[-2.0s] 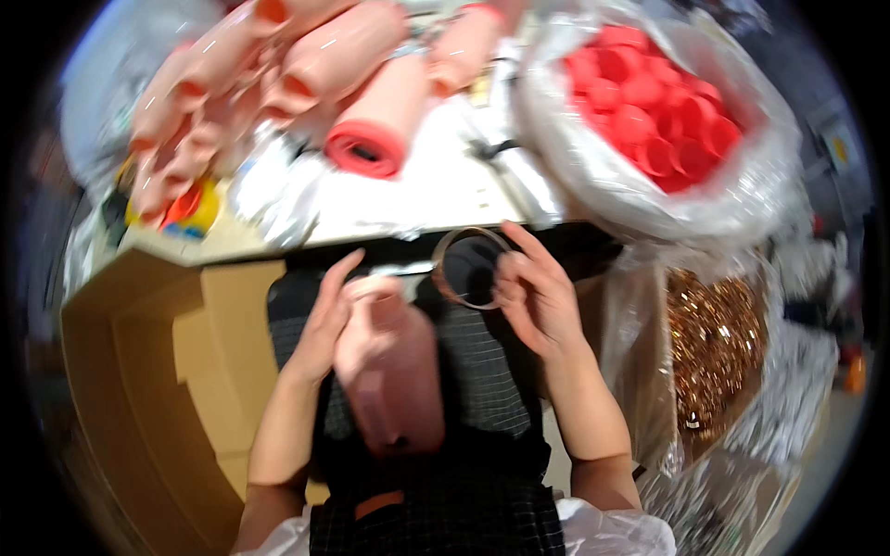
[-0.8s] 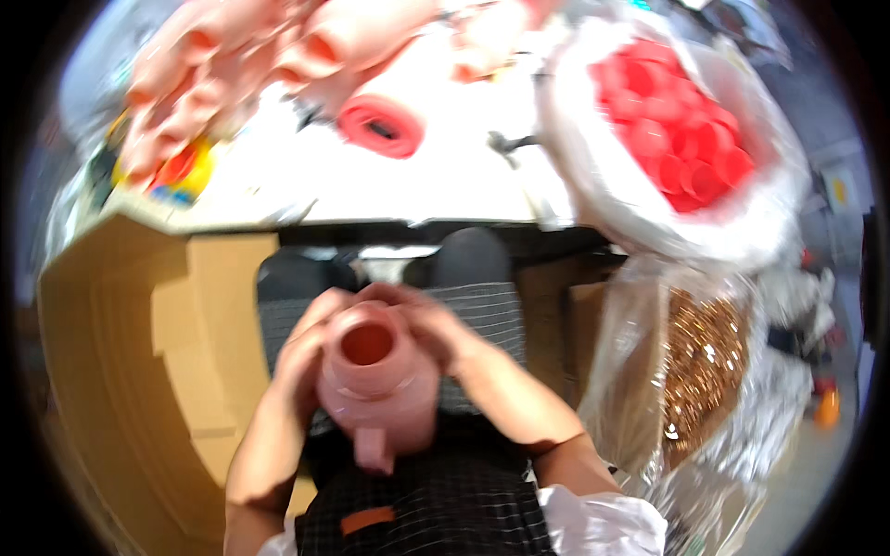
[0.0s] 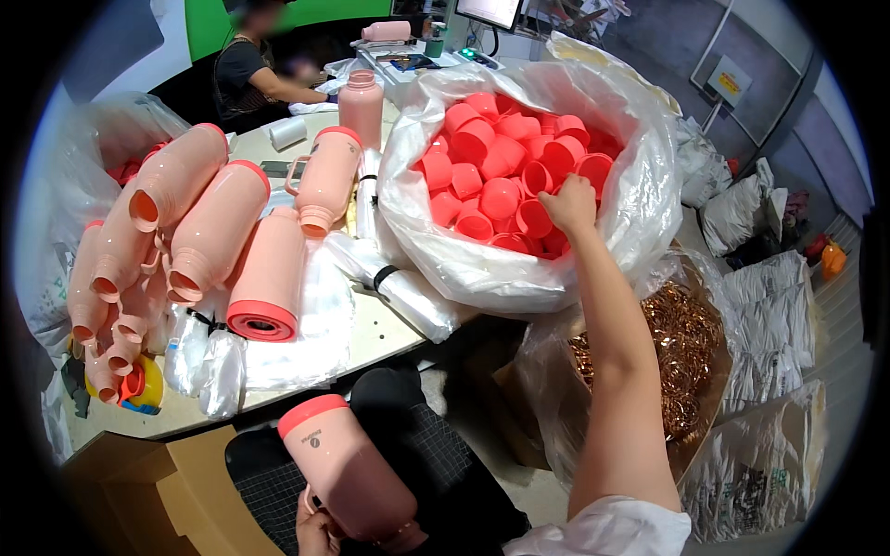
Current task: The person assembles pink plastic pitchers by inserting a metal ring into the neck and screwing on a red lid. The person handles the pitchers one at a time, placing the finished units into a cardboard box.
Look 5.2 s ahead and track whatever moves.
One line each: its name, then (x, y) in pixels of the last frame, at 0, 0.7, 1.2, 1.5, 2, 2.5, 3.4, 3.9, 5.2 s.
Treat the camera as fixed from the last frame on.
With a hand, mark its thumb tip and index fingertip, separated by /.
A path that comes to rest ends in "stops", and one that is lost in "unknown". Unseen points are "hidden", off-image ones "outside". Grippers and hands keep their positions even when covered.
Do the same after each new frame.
pink pitcher: (348, 470) (321, 473) (368, 473) (364, 474) (364, 474) (251, 516) hidden hidden hidden
pink pitcher: (268, 275) (268, 275) (268, 275) (268, 275) (268, 275) (268, 275) (268, 275) (268, 275) (336, 434)
red plastic lid: hidden (345, 546) (343, 546) (342, 546) (341, 547) outside hidden hidden hidden
clear plastic bag: hidden hidden (295, 360) (313, 367) (346, 385) (210, 522) hidden hidden hidden
left hand: (331, 512)/(315, 480) (288, 520)/(276, 492) (278, 361)/(276, 368) (300, 376)/(312, 376) (306, 411)/(301, 407) outside outside (195, 502)/(179, 485) (273, 421)/(276, 426)
right hand: (543, 192)/(562, 173) (391, 481)/(382, 428) (365, 416)/(354, 408) (337, 384)/(342, 381) (424, 352)/(423, 355) outside/(309, 551) (409, 234)/(423, 219) (422, 298)/(436, 278) (410, 504)/(401, 471)

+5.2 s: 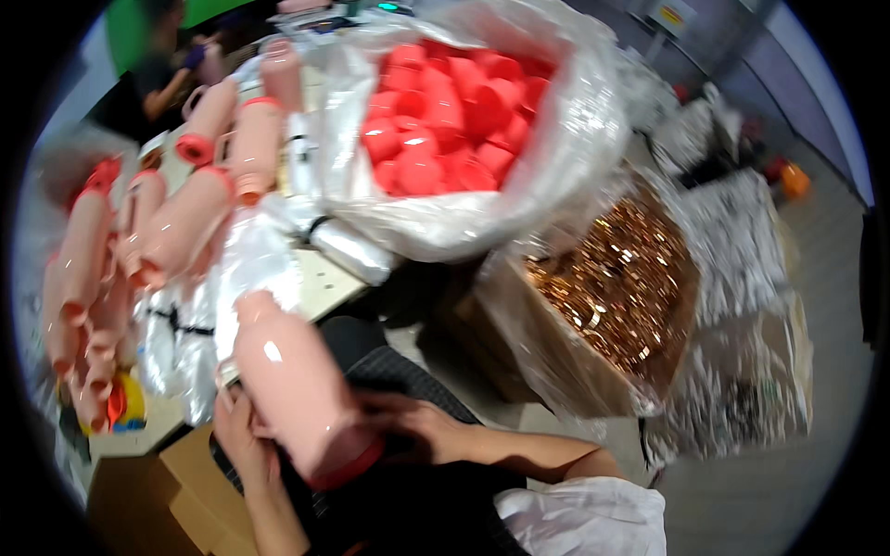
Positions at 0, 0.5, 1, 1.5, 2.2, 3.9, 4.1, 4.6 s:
pink pitcher: (302, 389) (320, 446) (328, 459) (317, 469) (321, 464) (270, 428) (240, 418) (324, 432)
copper metal ring: hidden hidden (281, 402) (274, 426) (298, 436) (321, 442) (326, 427) hidden
red plastic lid: hidden hidden hidden hidden hidden (404, 357) (392, 436) hidden
left hand: (240, 388)/(243, 393) (284, 461)/(287, 460) (363, 503)/(348, 502) (246, 431)/(250, 409) (283, 445)/(273, 425) (300, 455)/(280, 441) (270, 462)/(242, 452) (301, 488)/(296, 458)
right hand: (388, 451)/(370, 415) (562, 264)/(554, 255) (320, 411)/(305, 405) (297, 429)/(289, 413) (313, 416)/(304, 397) (424, 350)/(423, 319) (415, 423)/(396, 407) (353, 327)/(323, 328)

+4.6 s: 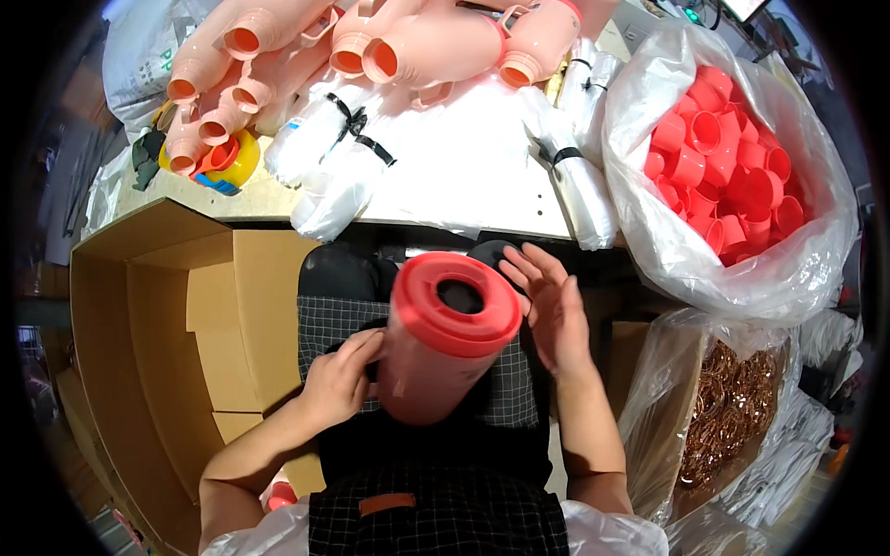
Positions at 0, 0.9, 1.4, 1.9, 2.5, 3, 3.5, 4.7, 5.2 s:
pink pitcher: (442, 341) (470, 350) (470, 350) (322, 311) (204, 460) (212, 466) stops
pink pitcher: (435, 49) (435, 49) (435, 49) (435, 49) (435, 49) (443, 52) (551, 307) (419, 366) (414, 376)
copper metal ring: hidden hidden hidden hidden hidden hidden hidden (733, 352) (422, 325)
red plastic lid: hidden hidden (395, 408) (337, 420) (191, 479) (205, 487) stops
clear plastic bag: hidden (507, 187) (514, 250) (279, 311) (199, 457) (214, 461) stops
left hand: (361, 368)/(386, 340) (454, 209)/(471, 223) (451, 243)/(449, 245) (324, 393)/(290, 369) (232, 442)/(232, 428) (247, 335)/(224, 302) (352, 173)/(338, 132) (401, 290)/(414, 255) (395, 315)/(406, 267)
right hand: (566, 276)/(521, 249) (506, 243)/(506, 235) (578, 282)/(567, 282) (384, 414)/(381, 370) (334, 387)/(319, 367) (404, 108)/(395, 62) (622, 237)/(622, 210) (744, 368)/(743, 361) (450, 295)/(437, 299)

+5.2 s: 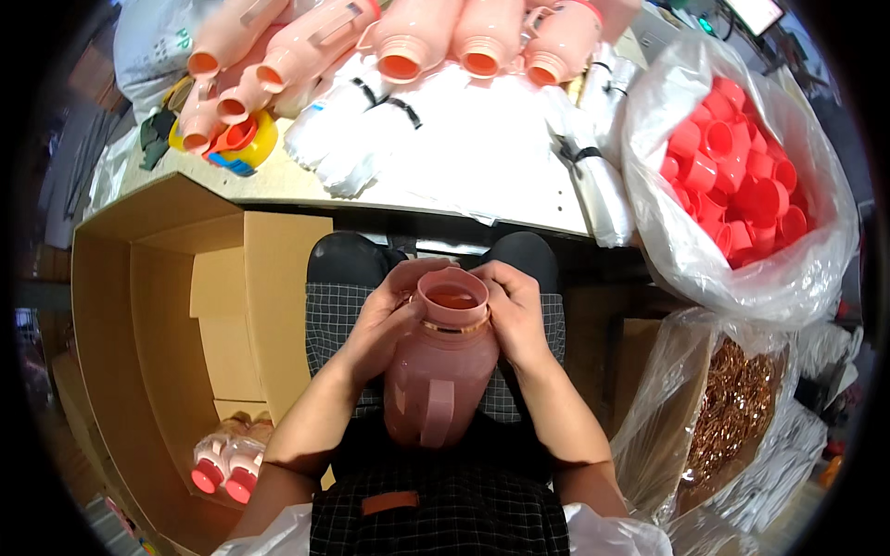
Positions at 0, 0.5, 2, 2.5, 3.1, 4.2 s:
pink pitcher: (441, 364) (439, 367) (412, 274) (490, 347) (485, 340) (494, 349)
copper metal ring: (452, 311) (445, 335) (455, 317) hidden hidden hidden
clear plastic bag: hidden hidden hidden hidden (479, 161) (515, 199)
left hand: (430, 299)/(439, 252) (416, 325)/(418, 284) (400, 328)/(396, 293) (421, 340)/(448, 310) (451, 185)/(440, 188) (503, 221)/(507, 224)
right hand: (479, 284)/(465, 287) (476, 331)/(482, 307) (653, 316)/(625, 273) (587, 277)/(568, 235) (515, 292)/(496, 273) (537, 244)/(528, 232)

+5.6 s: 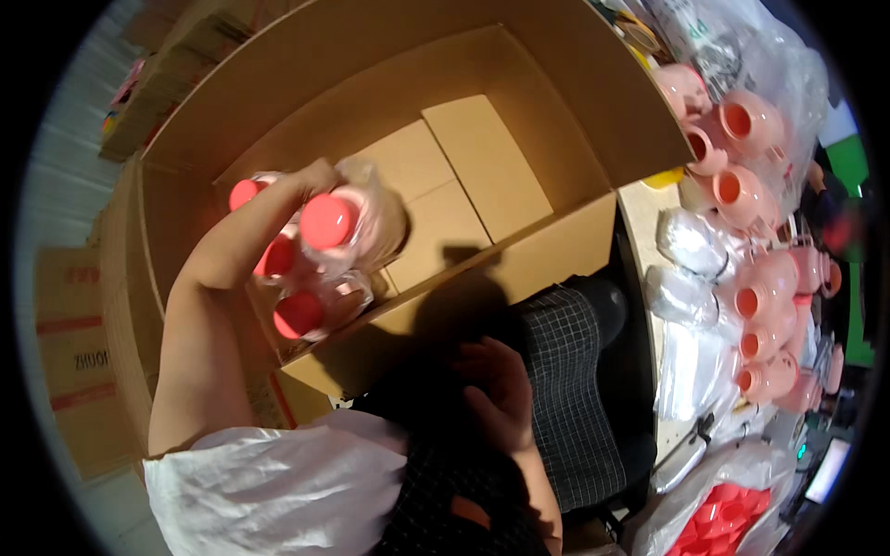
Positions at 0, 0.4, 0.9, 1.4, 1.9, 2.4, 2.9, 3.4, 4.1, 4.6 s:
pink pitcher: (355, 222) (401, 280) (401, 280) (401, 280) (401, 280) (401, 280) (401, 280) (401, 280) (401, 280) hidden
pink pitcher: (769, 285) (769, 285) (764, 309) (607, 460) (593, 454) (604, 461) (602, 449) (610, 458) (609, 459) (626, 473)
copper metal ring: hidden hidden hidden hidden hidden (661, 428) (621, 423) (623, 432) (609, 440) (624, 441)
red plastic lid: (328, 222) (368, 284) (368, 284) (368, 284) (368, 284) (368, 284) (368, 284) (368, 284) (368, 284) hidden
clear plastic bag: (362, 218) (410, 279) (410, 279) (410, 279) (410, 279) (410, 279) (410, 279) (410, 279) (410, 279) hidden
left hand: (344, 170)/(347, 171) (331, 227)/(327, 199) (588, 258)/(625, 224) (653, 437)/(666, 413) (661, 421)/(659, 402) (660, 423)/(670, 400) (625, 413)/(635, 392) (627, 421)/(630, 403) (618, 415)/(632, 401) (642, 385)/(642, 382)
right hand: (463, 394)/(477, 346) (697, 358)/(710, 355) (730, 368)/(747, 367) outside outside (631, 452)/(640, 454) (618, 439)/(630, 446) (619, 449)/(628, 456) (618, 455)/(633, 434) (643, 462)/(670, 430)

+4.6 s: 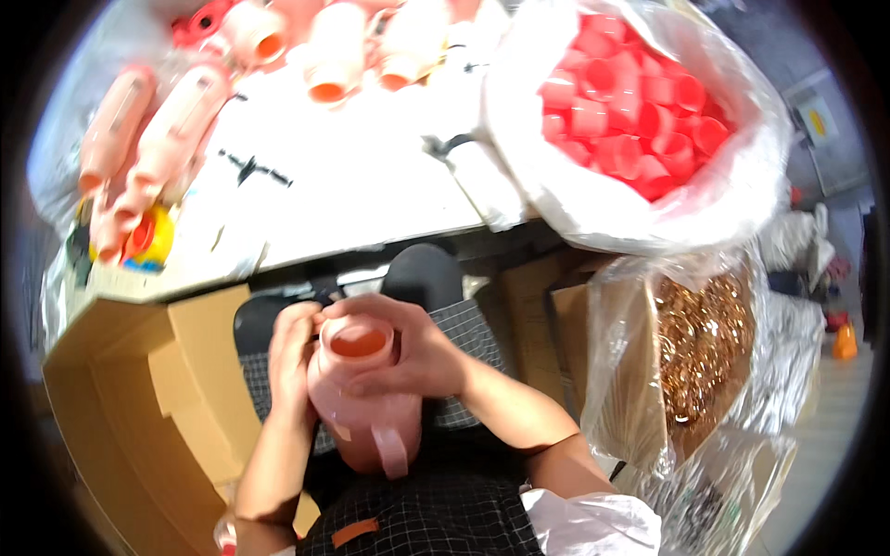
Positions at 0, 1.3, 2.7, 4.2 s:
pink pitcher: (366, 393) (322, 349) (412, 362) (412, 362)
red plastic lid: hidden (356, 431) hidden (256, 464)
clear plastic bag: hidden hidden (423, 260) (250, 442)
left hand: (302, 324)/(311, 309) (282, 371)/(287, 342) (366, 267)/(367, 261) (214, 453)/(201, 454)
right hand: (356, 368)/(344, 300) (441, 352)/(441, 278) (499, 233)/(503, 237) (335, 83)/(388, 79)

